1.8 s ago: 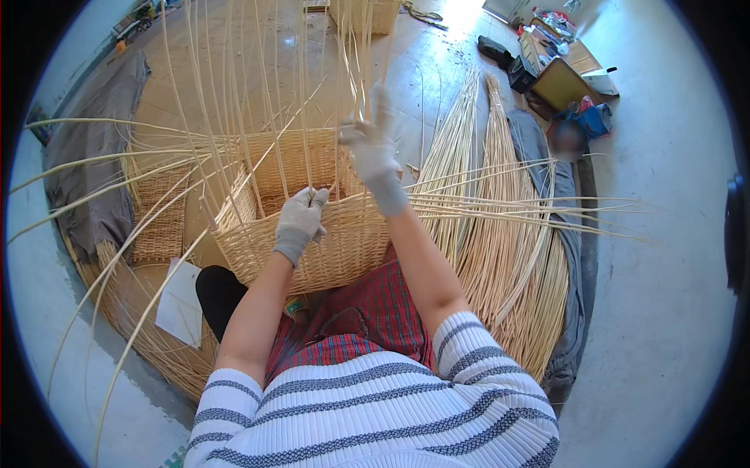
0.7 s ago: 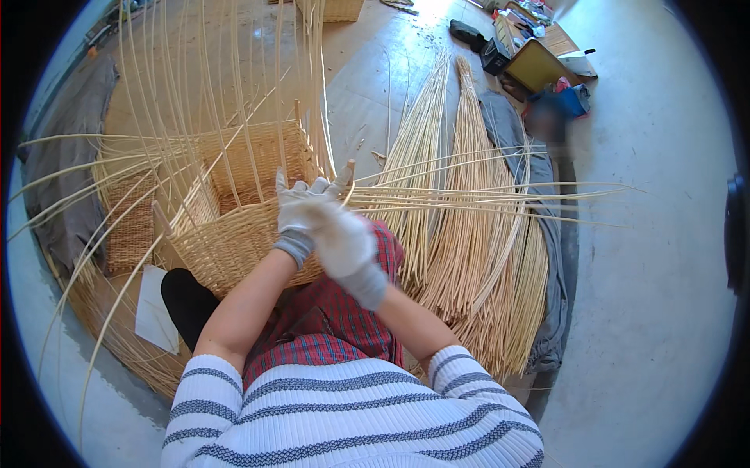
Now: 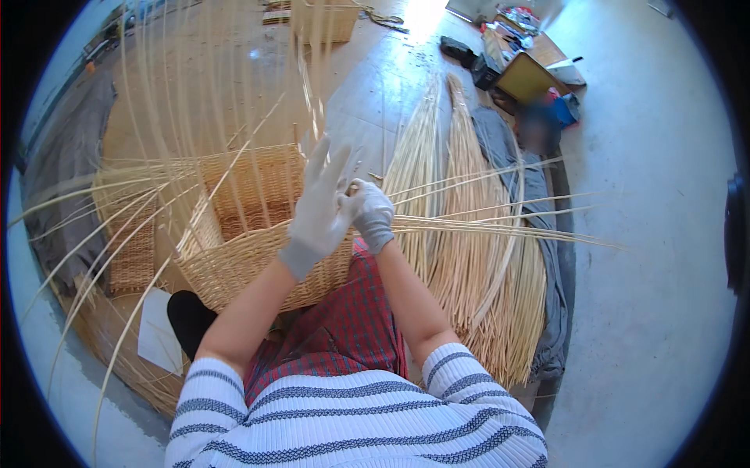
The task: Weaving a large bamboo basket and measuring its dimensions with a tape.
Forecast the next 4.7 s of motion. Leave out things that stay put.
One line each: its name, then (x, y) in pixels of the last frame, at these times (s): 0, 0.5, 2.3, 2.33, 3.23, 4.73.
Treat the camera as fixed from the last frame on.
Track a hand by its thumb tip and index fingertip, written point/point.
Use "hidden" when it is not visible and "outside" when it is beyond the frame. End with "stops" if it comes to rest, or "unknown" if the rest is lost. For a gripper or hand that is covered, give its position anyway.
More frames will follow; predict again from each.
large rectangular woven basket: (264, 228) (280, 233) (267, 238) (270, 236) (267, 234) (280, 236)
left hand: (344, 186)/(328, 142) (193, 245)/(175, 238) (217, 234)/(223, 238) (219, 233)/(224, 240) (254, 210)/(258, 208) (172, 255)/(173, 244)
right hand: (341, 195)/(353, 190) (177, 200)/(214, 185) (267, 208)/(269, 192) (250, 197)/(253, 171) (323, 199)/(328, 190) (163, 360)/(138, 338)

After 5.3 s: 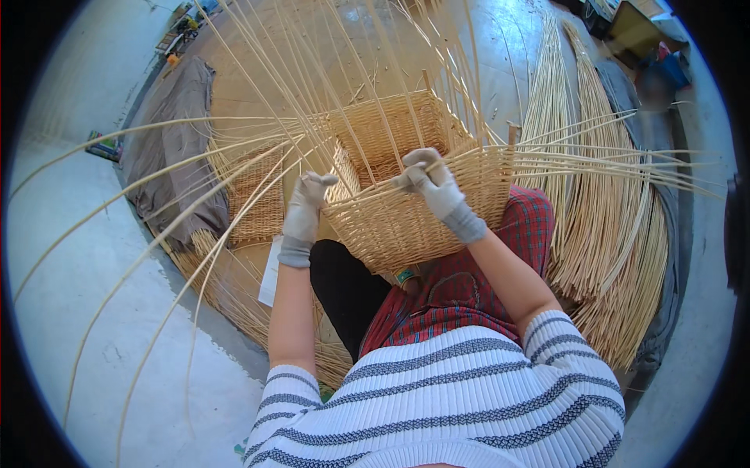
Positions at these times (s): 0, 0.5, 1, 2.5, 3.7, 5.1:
large rectangular woven basket: (412, 187) (417, 185) (416, 186) (425, 181) (490, 200) (411, 180)
left hand: (309, 178)/(320, 185) (356, 192)/(334, 189) (348, 179)/(335, 189) (393, 150)/(388, 130) (476, 200)/(488, 166) (480, 252)/(484, 244)
right hand: (414, 164)/(411, 163) (390, 201)/(387, 189) (323, 129)/(324, 77) (494, 150)/(497, 144) (552, 256)/(556, 248) (483, 260)/(499, 244)

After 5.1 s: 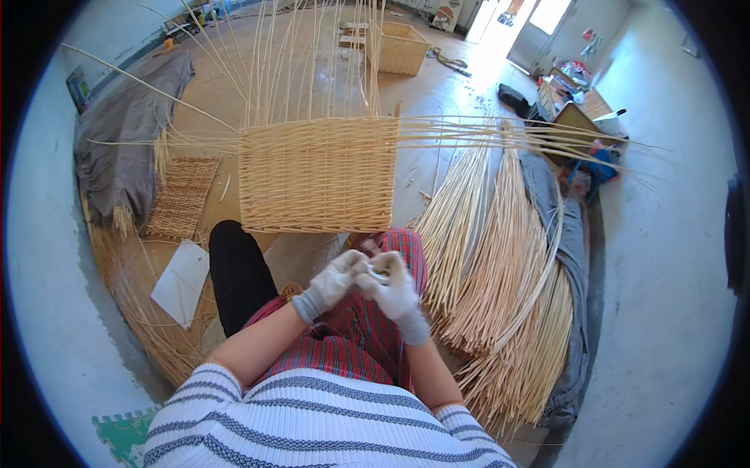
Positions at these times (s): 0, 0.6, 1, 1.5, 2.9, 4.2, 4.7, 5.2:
large rectangular woven basket: (319, 175) (319, 175) (319, 175) (319, 175) (319, 175) (319, 175) (316, 190) (309, 195)
blue tape measure: (373, 274) (328, 258) (328, 275) (326, 251) (378, 224) (438, 146) (440, 334) (464, 309)
left hand: (361, 264)/(367, 263) (280, 256)/(288, 255) (294, 265)/(300, 264) (298, 274)/(302, 272) (231, 201)/(232, 191) (225, 143)/(222, 130) (387, 179)/(388, 155) (335, 131)/(333, 108)
right hand: (363, 276)/(382, 266) (324, 236)/(321, 251) (322, 249)/(320, 263) (323, 224)/(318, 241) (367, 218)/(365, 219) (429, 145)/(430, 147) (436, 322)/(431, 327) (484, 294)/(468, 297)

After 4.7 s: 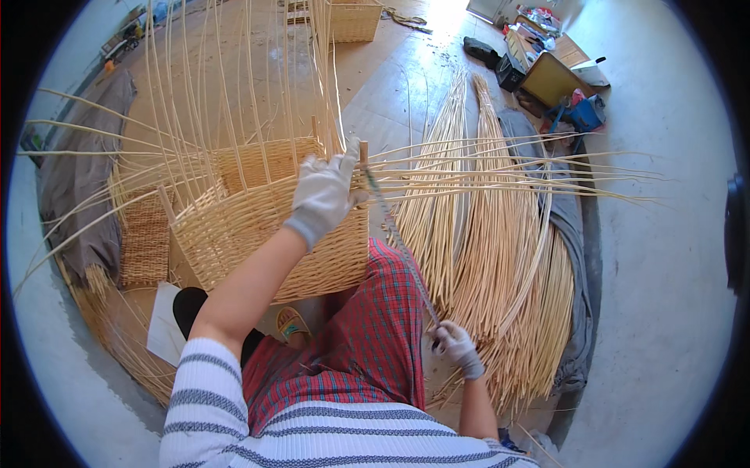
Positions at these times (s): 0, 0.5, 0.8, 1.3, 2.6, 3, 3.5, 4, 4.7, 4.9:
large rectangular woven basket: (272, 225) (262, 249) (262, 237) (411, 329) (303, 200) (310, 192) (310, 195) (275, 214) (275, 247) (280, 248)
blue tape measure: (441, 340) (463, 314) (517, 204) (661, 126) (419, 145) (442, 142) (433, 137) (403, 159) (376, 196) (378, 202)
left hand: (353, 191)/(348, 161) (270, 164)/(263, 129) (84, 166)/(101, 108) unknown
right hand: (435, 329)/(430, 334) (483, 297)/(466, 299) (539, 181)/(525, 184) (678, 89)/(663, 102) (426, 123)/(410, 130) (450, 120)/(431, 123) (443, 113)/(427, 122) (417, 135)/(396, 142) (384, 171)/(366, 182) (396, 174)/(376, 182)

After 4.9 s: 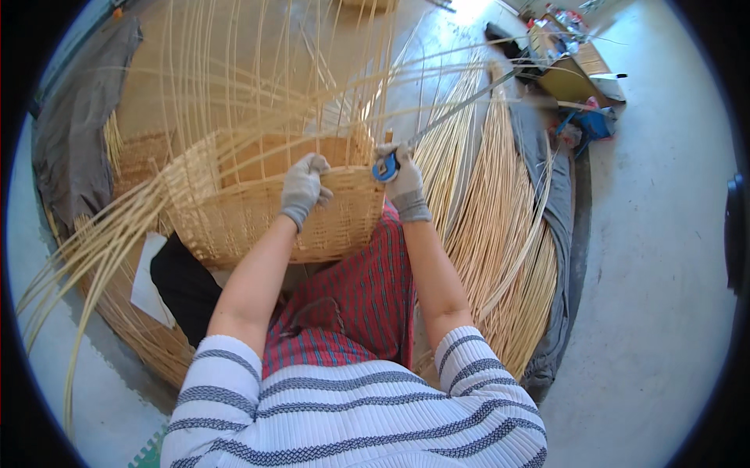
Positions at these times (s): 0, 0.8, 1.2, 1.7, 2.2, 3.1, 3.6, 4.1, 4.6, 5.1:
blue tape measure: (386, 167) (409, 218) (310, 155) (372, 109) (413, 137) (408, 138) (399, 216) (401, 348) stops
left hand: (320, 163)/(326, 166) (230, 242)/(231, 232) (135, 170)/(131, 149) (166, 168)/(169, 153) (155, 166)/(159, 153) (155, 170)/(162, 162) (120, 188)/(114, 173) (208, 223)/(196, 199) (223, 171)/(192, 135) (219, 196)/(199, 169)
right hand: (408, 142)/(386, 147) (404, 194)/(392, 200) (286, 158)/(302, 165) (350, 111)/(358, 110) (402, 133)/(402, 131) (406, 139)/(398, 133) (383, 226)/(375, 215) (277, 189)/(270, 168) (245, 119)/(241, 116) (184, 136)/(189, 131)

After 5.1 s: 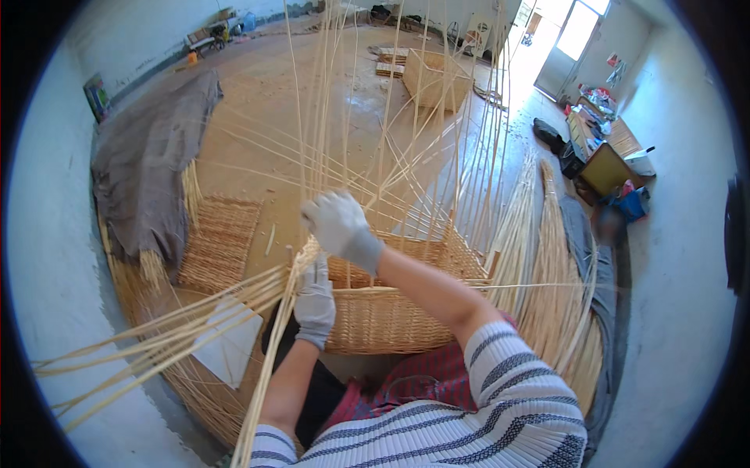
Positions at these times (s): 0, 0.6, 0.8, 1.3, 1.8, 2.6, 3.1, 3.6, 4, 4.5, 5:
left hand: (334, 283)/(319, 254) (344, 286)/(337, 289) (341, 287)/(332, 289) (341, 276)/(333, 287) (372, 264)/(345, 248) (414, 276)/(404, 274) (433, 276)/(419, 276) (460, 278)/(455, 278) (459, 286)/(454, 270) (363, 321)/(361, 297) (245, 303)/(247, 297)
right hand: (316, 221)/(320, 218) (389, 317)/(387, 317) (416, 278)/(421, 270) (416, 257)/(423, 241) (442, 280)/(444, 278) (474, 285)/(481, 282) (496, 275)/(495, 268) (509, 274)/(514, 271) (497, 264)/(496, 262) (458, 286)/(473, 254) (445, 281)/(475, 260)

